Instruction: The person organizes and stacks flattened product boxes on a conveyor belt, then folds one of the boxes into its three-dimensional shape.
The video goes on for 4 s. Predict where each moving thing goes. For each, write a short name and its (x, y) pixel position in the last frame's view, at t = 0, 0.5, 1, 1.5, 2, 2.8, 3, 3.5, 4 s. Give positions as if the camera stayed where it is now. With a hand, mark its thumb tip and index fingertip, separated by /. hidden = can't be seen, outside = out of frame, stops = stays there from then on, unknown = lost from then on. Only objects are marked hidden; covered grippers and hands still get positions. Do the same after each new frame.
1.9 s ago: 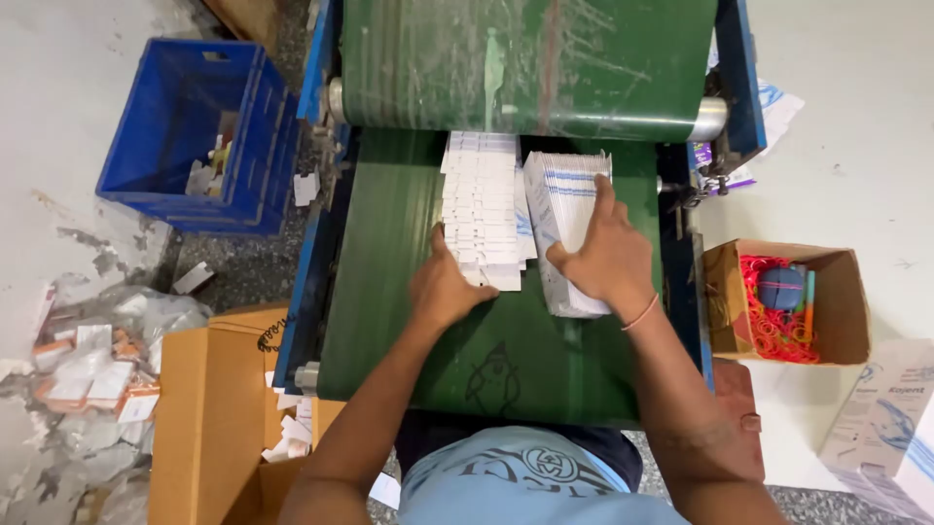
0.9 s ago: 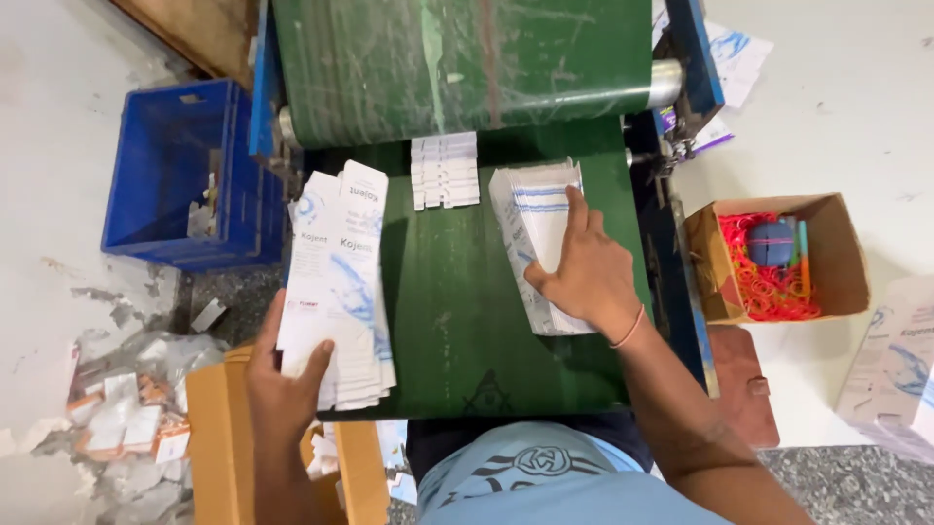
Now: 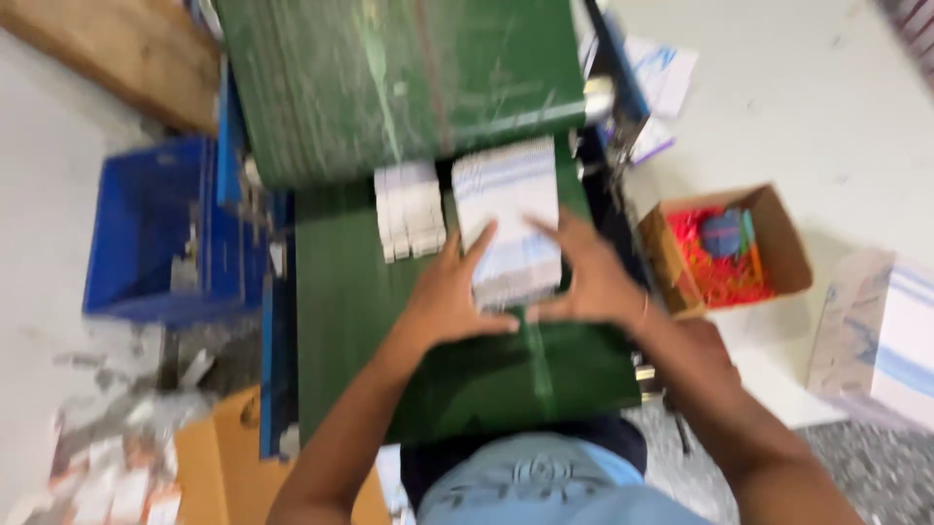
stack of flattened white and blue cartons: (508, 222) (511, 224) (509, 230) (514, 230) (517, 235) (519, 252) (526, 250) (532, 258) (649, 390)
small bunch of flattened Kojent cartons: hidden hidden hidden hidden (481, 256) (482, 265) (467, 263) outside outside
left hand: (511, 322)/(492, 216) (517, 313)/(487, 212) (524, 312)/(491, 213) (506, 322)/(480, 205) (491, 260)/(467, 213) (488, 271)/(478, 235) (462, 282)/(458, 251) (395, 478)/(433, 523) (582, 250)/(586, 250)
right hand: (531, 298)/(537, 205) (526, 304)/(526, 219) (524, 306)/(520, 221) (532, 298)/(524, 211) (501, 274)/(554, 174) (494, 288)/(563, 191) (516, 280)/(569, 186) (529, 284)/(573, 226) (657, 431)/(683, 346)

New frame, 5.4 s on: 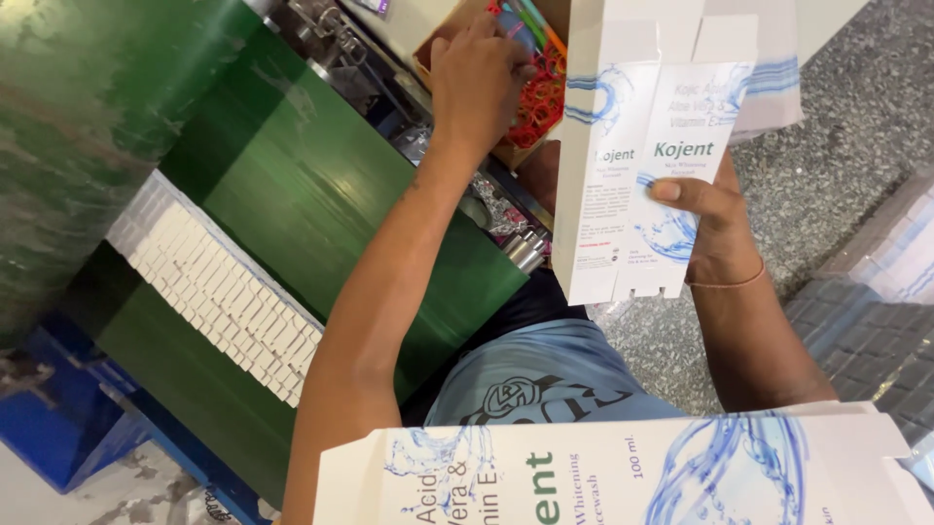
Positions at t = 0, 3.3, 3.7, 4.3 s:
left hand: (525, 66)/(523, 59) (650, 140)/(621, 45) (353, 313)/(338, 296) (323, 417)/(269, 397)

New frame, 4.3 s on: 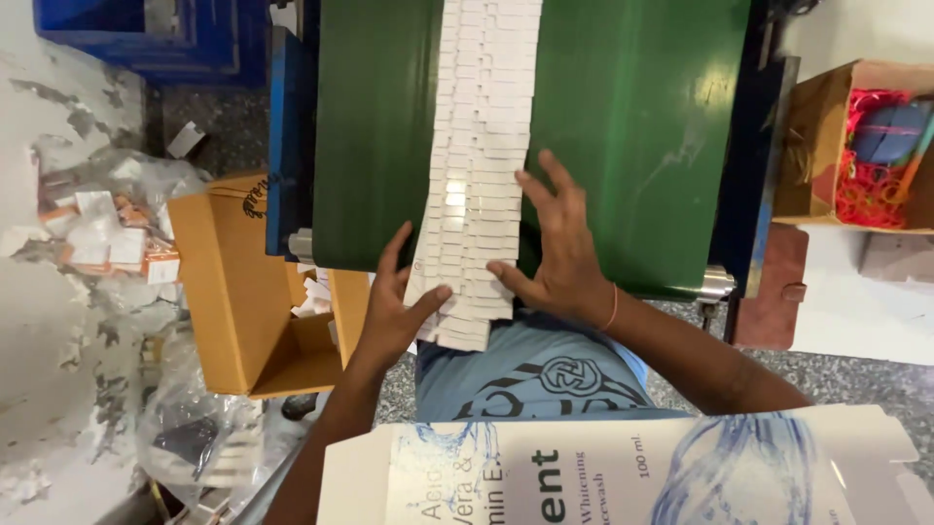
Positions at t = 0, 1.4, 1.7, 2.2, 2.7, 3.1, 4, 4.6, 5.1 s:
small bunch of flattened Kojent cartons: (613, 474) (613, 474) (613, 474) (492, 120) hidden hidden hidden hidden hidden
stack of flattened white and blue cartons: (474, 219) (587, 69) (594, 73) (599, 89) (595, 81) (618, 60) (629, 78) (618, 99) (634, 58)
left hand: (451, 289)/(412, 228) (576, 195)/(555, 30) (632, 315)/(627, 156) (537, 106)/(491, 55) (572, 77)/(563, 58) (501, 172)/(502, 147) (353, 228)/(333, 209) (606, 213)/(595, 59) (611, 186)/(603, 21)
right hand: (492, 259)/(523, 175) (556, 155)/(603, 10) (577, 102)/outside (592, 110)/outside (563, 193)/(608, 60) (576, 114)/outside (597, 136)/(671, 9) (605, 219)/(650, 93) (623, 183)/(670, 29)

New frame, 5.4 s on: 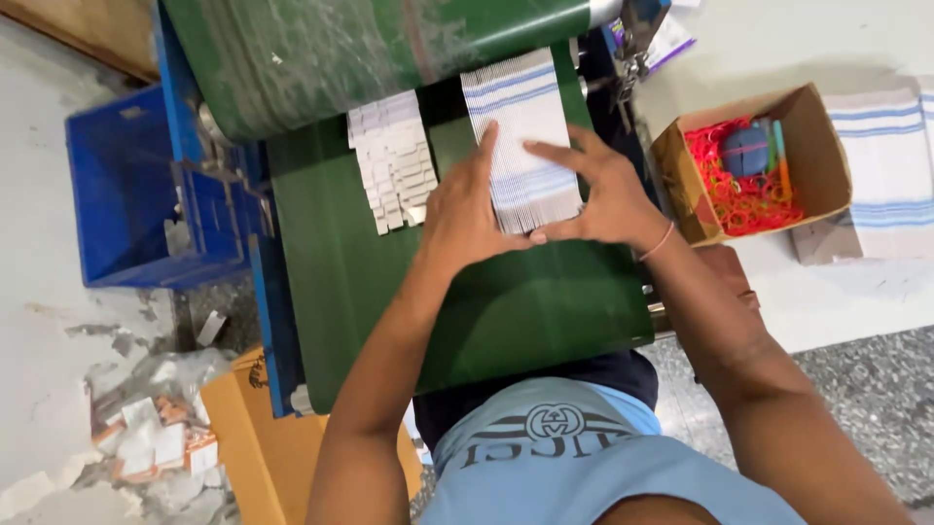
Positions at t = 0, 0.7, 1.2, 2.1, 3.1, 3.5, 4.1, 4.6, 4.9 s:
stack of flattened white and blue cartons: (522, 141) (519, 155) (529, 173) (530, 186) (529, 139) (541, 299) (906, 348) (783, 335) (640, 313)
left hand: (538, 251)/(485, 132) (507, 244)/(476, 185) (378, 260)/(385, 254) (428, 308)/(421, 290) (538, 243)/(489, 154) (533, 320)/(520, 279) (701, 203)/(699, 195) (713, 218)/(697, 212) (601, 300)/(601, 290)
right hand: (534, 245)/(532, 149) (502, 194)/(559, 86) (515, 199)/(569, 100) (516, 225)/(579, 125) (517, 187)/(578, 76) (578, 339)/(567, 251) (884, 406)/(863, 342) (798, 389)/(763, 327) (686, 350)/(636, 307)

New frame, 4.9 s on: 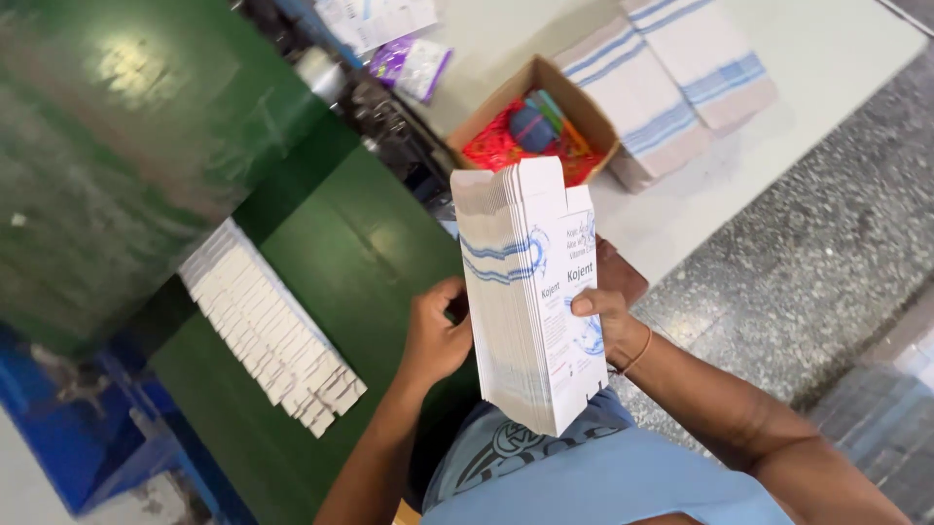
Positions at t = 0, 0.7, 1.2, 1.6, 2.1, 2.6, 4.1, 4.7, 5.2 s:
stack of flattened white and blue cartons: (533, 292) (475, 303) (457, 226) (460, 207) (477, 263) (744, 146) hidden hidden hidden
stack of flattened white and blue cartons: hidden hidden hidden hidden hidden hidden (320, 399) (263, 335) (259, 323)
red rubber band: hidden hidden (437, 163) (466, 221) (480, 266) (747, 139) hidden hidden hidden
left hand: (490, 301)/(487, 290) (416, 313)/(426, 269) (436, 337)/(403, 317) (451, 333)/(446, 352) (481, 331)/(470, 277) (592, 324)/(568, 256) (311, 439)/(289, 425) (272, 353)/(242, 336) (261, 343)/(226, 319)
right hand: (582, 308)/(530, 285) (518, 346)/(489, 251) (478, 235)/(448, 223) (479, 238)/(462, 201) (501, 298)/(512, 209) (731, 249)/(797, 148) (432, 386)/(413, 349) (275, 366)/(236, 293) (278, 352)/(228, 284)

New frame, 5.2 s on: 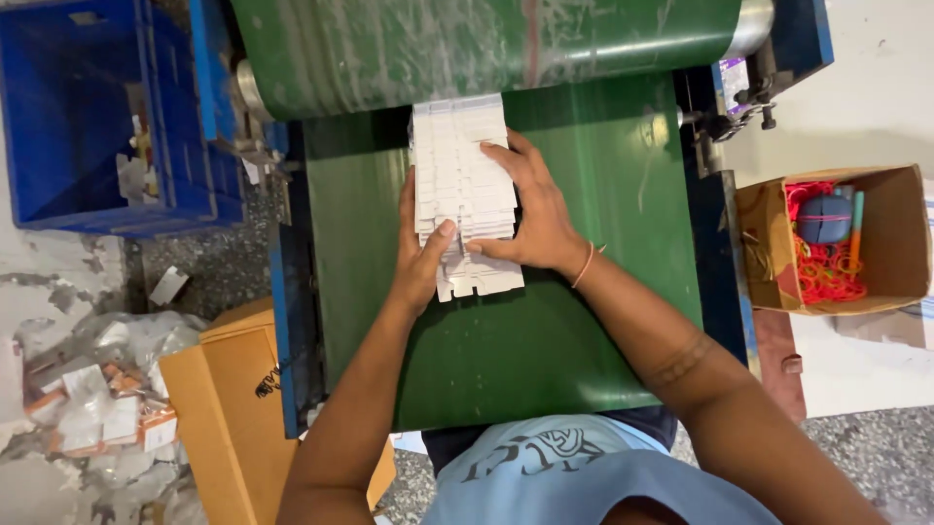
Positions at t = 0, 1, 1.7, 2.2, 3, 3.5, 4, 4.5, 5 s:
stack of flattened white and blue cartons: (467, 204) (461, 209) (460, 219) (468, 226) (476, 295) (599, 171) (616, 158) (618, 164) (592, 161)
left hand: (451, 224)/(416, 172) (454, 248)/(415, 190) (454, 256)/(413, 200) (459, 268)/(421, 214) (461, 333)/(436, 255) (574, 318)/(570, 192) (601, 266)/(592, 142) (616, 282)/(567, 146) (456, 240)/(442, 224)
right hand: (469, 247)/(488, 149) (468, 265)/(485, 169) (468, 277)/(482, 182) (475, 288)/(492, 189) (506, 285)/(518, 217) (602, 279)/(646, 159) (605, 258)/(625, 159) (585, 219)/(646, 88) (576, 188)/(634, 77)

